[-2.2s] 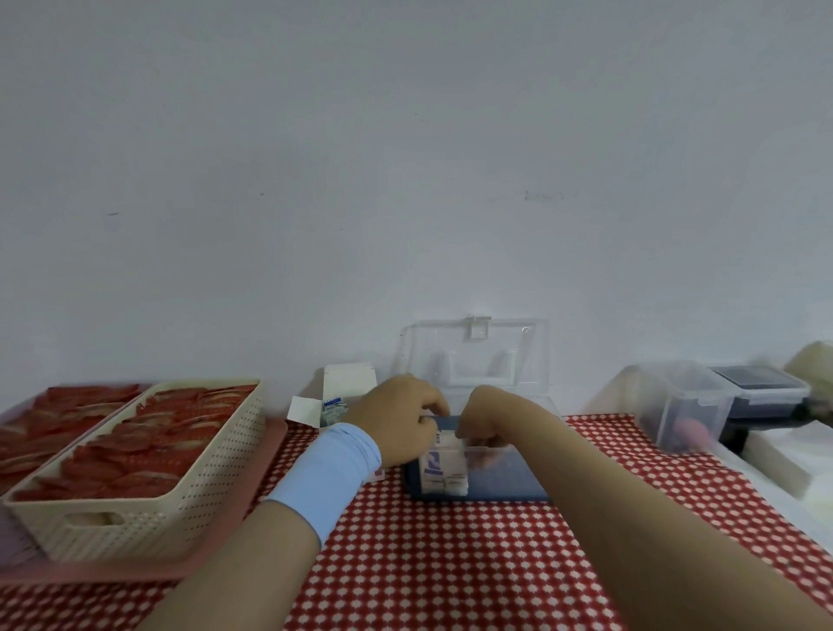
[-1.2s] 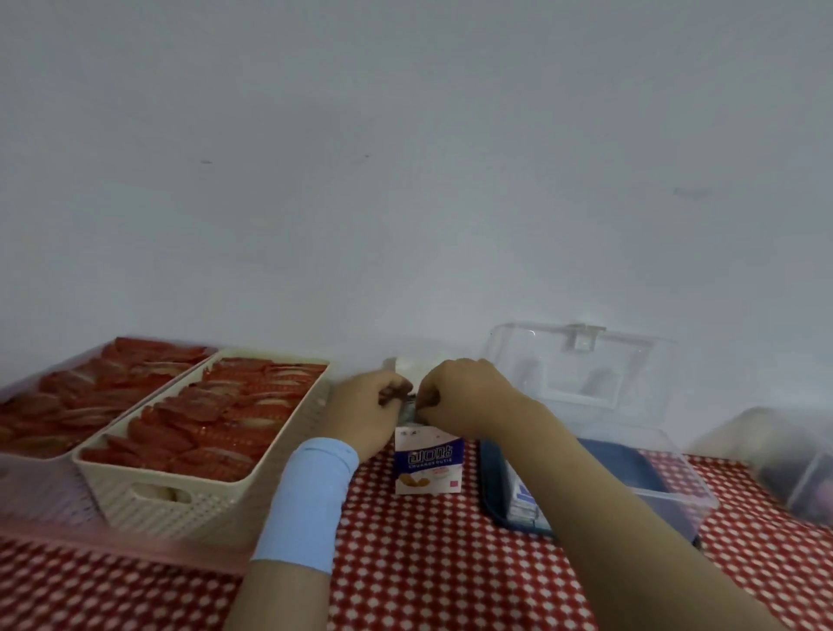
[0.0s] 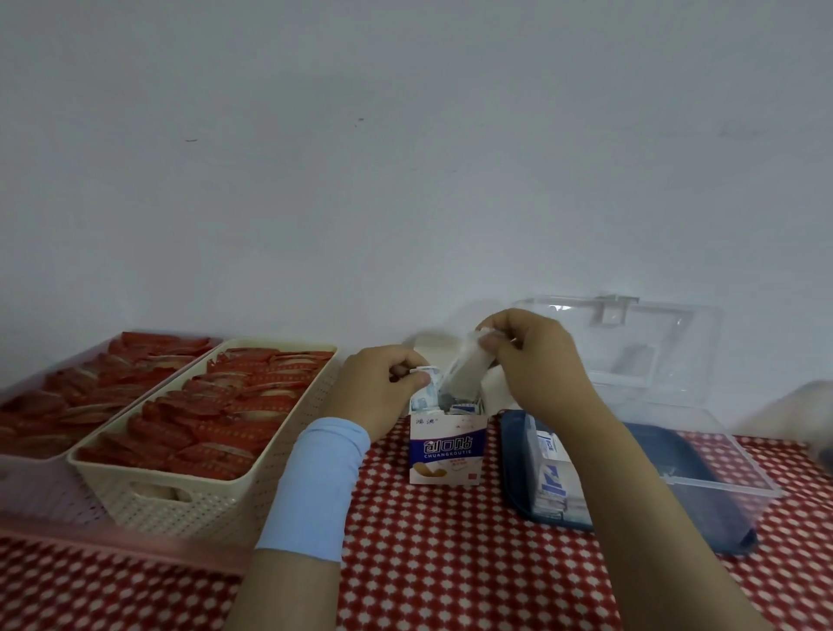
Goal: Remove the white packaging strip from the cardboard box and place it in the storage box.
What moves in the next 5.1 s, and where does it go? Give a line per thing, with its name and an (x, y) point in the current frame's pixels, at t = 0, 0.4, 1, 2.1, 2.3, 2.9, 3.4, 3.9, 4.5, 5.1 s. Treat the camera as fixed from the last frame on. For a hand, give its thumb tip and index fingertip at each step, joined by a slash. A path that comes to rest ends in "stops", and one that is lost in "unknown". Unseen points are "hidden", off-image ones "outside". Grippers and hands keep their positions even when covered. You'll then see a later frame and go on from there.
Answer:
stack of white bandage strips: (465, 368) (449, 383) (448, 361) (453, 348) (452, 352) (454, 377) (475, 374) (528, 381) (570, 380) (611, 403)
left hand: (427, 369)/(432, 370) (437, 351)/(444, 349) (439, 340)/(463, 348) (453, 336)/(481, 341) (458, 341)/(483, 343) (453, 358)/(485, 358) (470, 368)/(465, 375) (534, 377)/(541, 385) (466, 422)/(479, 381) (534, 418)/(529, 450)
right hand: (488, 334)/(476, 336) (457, 352)/(450, 355) (457, 330)/(443, 302) (440, 402)/(467, 373) (441, 402)/(474, 379) (481, 342)/(464, 339) (505, 341)/(489, 342) (548, 376)/(544, 394) (597, 379)/(587, 385) (641, 401)/(635, 411)

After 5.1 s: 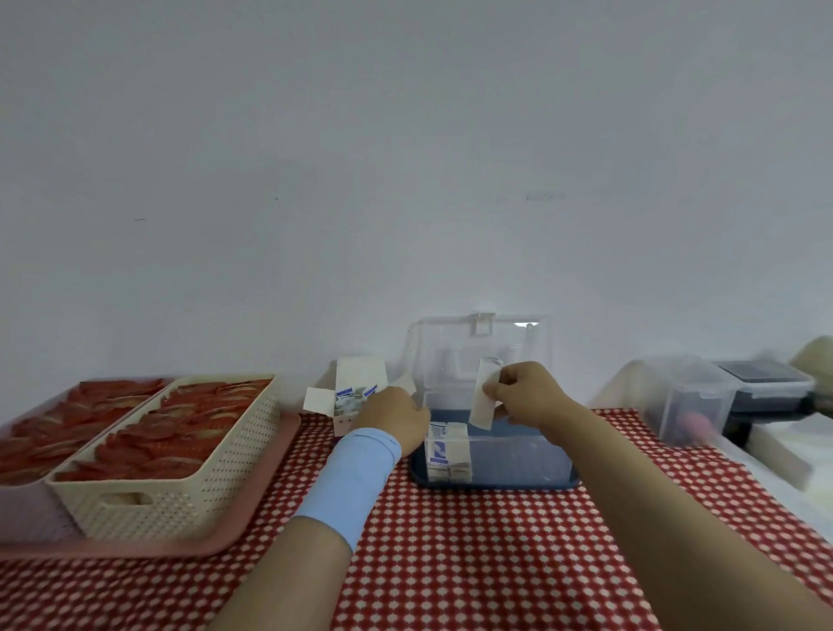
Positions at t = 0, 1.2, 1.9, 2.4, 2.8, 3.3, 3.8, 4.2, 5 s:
stack of white bandage strips: (485, 393) (484, 460) (481, 459) (481, 459) (481, 459) (481, 459) (481, 459) (481, 459) hidden
stack of blue-printed white bandage strips: hidden hidden hidden (369, 386) (338, 363) (342, 366) (356, 372) (351, 372) (315, 366)
left hand: (415, 407)/(406, 428) (418, 402)/(426, 419) (344, 369)/(359, 366) (341, 382)/(351, 374) (335, 364)/(336, 363) (340, 367)/(340, 365) (353, 361)/(362, 362) (341, 347)/(363, 361) (322, 358)/(328, 364)
right hand: (492, 387)/(490, 394) (497, 462)/(502, 460) (424, 345)/(414, 347) (371, 378)/(368, 380) (371, 379)/(368, 368) (378, 376)/(375, 384) (365, 349)/(362, 351) (361, 350)/(357, 339) (347, 399)/(337, 402)

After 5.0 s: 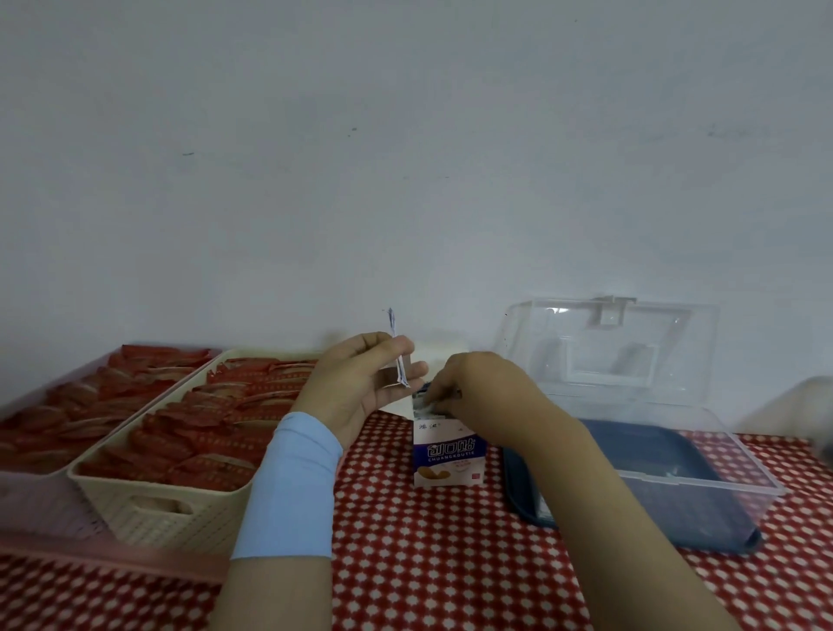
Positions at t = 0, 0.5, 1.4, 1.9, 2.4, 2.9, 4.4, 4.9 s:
stack of blue-printed white bandage strips: (397, 351) (399, 347) (450, 350) (464, 351) (431, 373) (448, 362) (353, 464) (481, 431)
left hand: (408, 343)/(412, 350) (412, 344)/(405, 349) (435, 333)/(440, 335) (450, 336)/(480, 342) (434, 340)/(450, 345) (440, 342)/(468, 351) (361, 458)/(365, 454) (484, 424)/(485, 423)
right hand: (431, 397)/(418, 398) (460, 356)/(453, 363) (478, 310)/(465, 299) (464, 317)/(458, 299) (438, 347)/(450, 358) (447, 347)/(454, 355) (383, 621)/(377, 587) (547, 424)/(536, 434)

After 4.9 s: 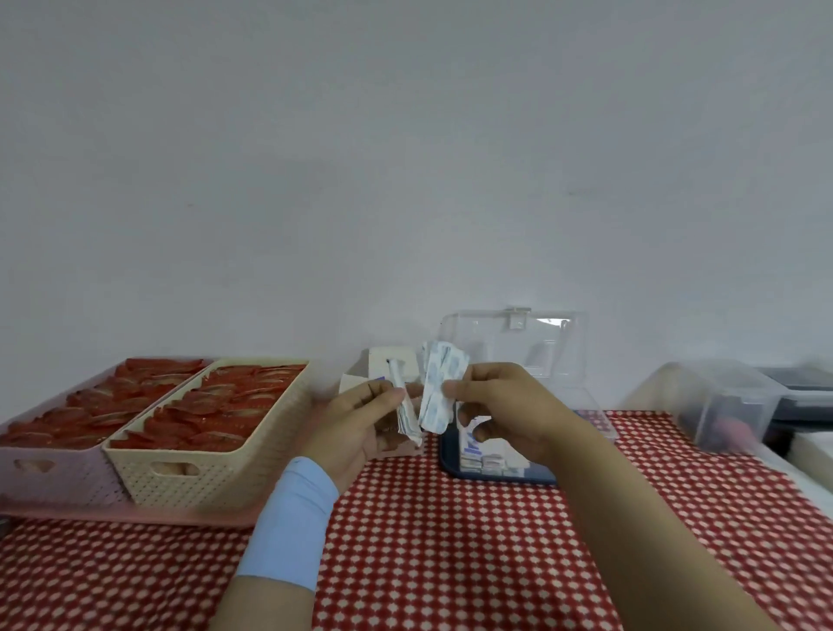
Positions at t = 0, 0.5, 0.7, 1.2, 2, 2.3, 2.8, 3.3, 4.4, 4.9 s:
stack of blue-printed white bandage strips: (405, 399) (470, 392) (464, 390) (466, 387) (479, 405) (485, 403) (446, 367) (467, 397) (474, 401) (476, 413)
left hand: (404, 393)/(409, 396) (458, 378)/(475, 376) (457, 383)/(474, 385) (462, 375)/(487, 374) (477, 388)/(494, 390) (484, 386)/(501, 382) (442, 348)/(454, 353) (463, 377)/(483, 379) (472, 384)/(491, 378) (479, 398)/(493, 391)
right hand: (444, 390)/(440, 399) (468, 384)/(483, 390) (460, 379)/(492, 352) (453, 439)/(476, 405) (490, 368)/(484, 377) (486, 366)/(480, 357) (458, 393)/(460, 384) (489, 367)/(486, 364) (491, 353)/(480, 344) (494, 376)/(483, 373)

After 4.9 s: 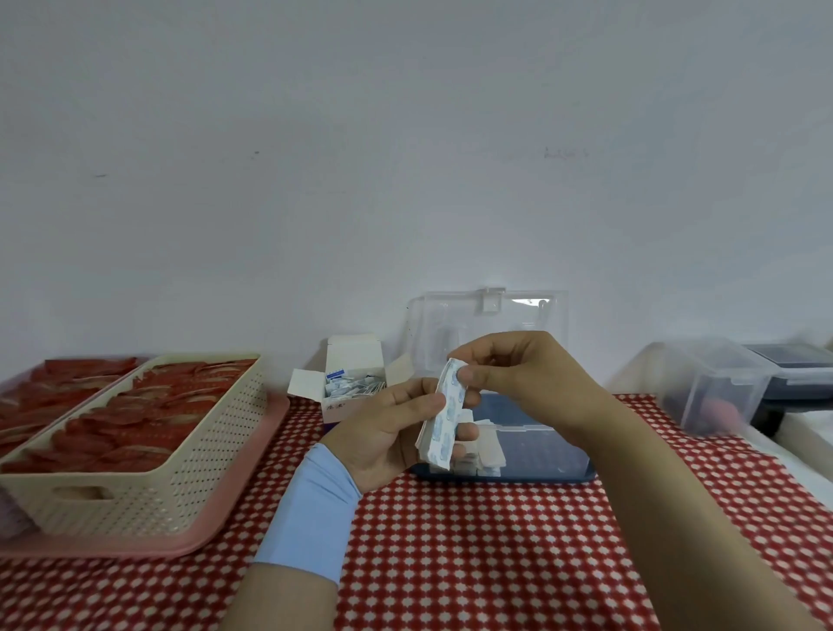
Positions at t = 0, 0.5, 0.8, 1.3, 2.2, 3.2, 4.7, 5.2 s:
stack of blue-printed white bandage strips: (442, 412) (443, 380) (447, 378) (453, 410) (490, 363) (490, 452) (485, 447) (485, 447)
left hand: (445, 396)/(462, 385) (442, 359)/(464, 361) (448, 367)/(471, 364) (452, 394)/(475, 387) (485, 376)/(487, 368) (481, 431)/(471, 443) (326, 373)/(340, 367) (311, 375)/(329, 361)
right hand: (462, 368)/(450, 366) (430, 443)/(450, 402) (432, 433)/(462, 403) (468, 378)/(451, 376) (489, 357)/(483, 362) (493, 429)/(502, 439) (383, 361)/(368, 363) (335, 383)/(335, 388)

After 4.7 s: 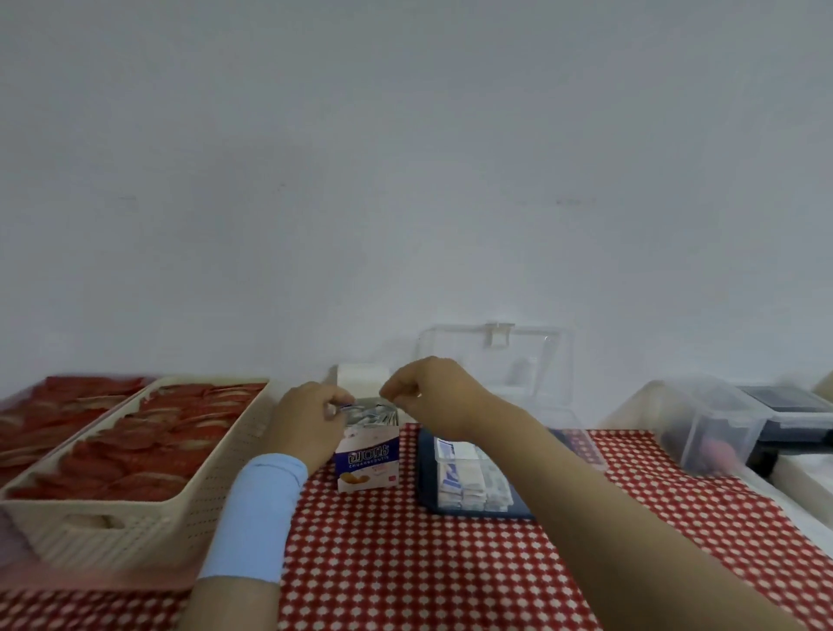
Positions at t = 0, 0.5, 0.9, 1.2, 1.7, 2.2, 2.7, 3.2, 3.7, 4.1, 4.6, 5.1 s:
stack of white bandage strips: hidden hidden (355, 399) (356, 404) (382, 382) (366, 395) (359, 380) (389, 381) (458, 391) (459, 398) (448, 386) (460, 416)
left hand: (341, 402)/(354, 396) (325, 403)/(343, 389) (352, 394)/(355, 406) (346, 395)/(349, 384) (333, 379)/(337, 376) (354, 370)/(364, 366) (340, 374)/(341, 363) (374, 367)/(373, 362) (449, 379)/(456, 380) (472, 401)/(473, 384) (455, 383)/(447, 391) (463, 396)/(479, 395)
right hand: (400, 393)/(384, 394) (348, 412)/(347, 417) (358, 388)/(361, 390) (371, 400)/(371, 402) (393, 352)/(386, 351) (362, 369)/(369, 354) (384, 371)/(383, 376) (403, 371)/(404, 382) (468, 388)/(467, 381) (466, 391)/(452, 411) (466, 392)/(479, 396) (453, 469)/(468, 425)

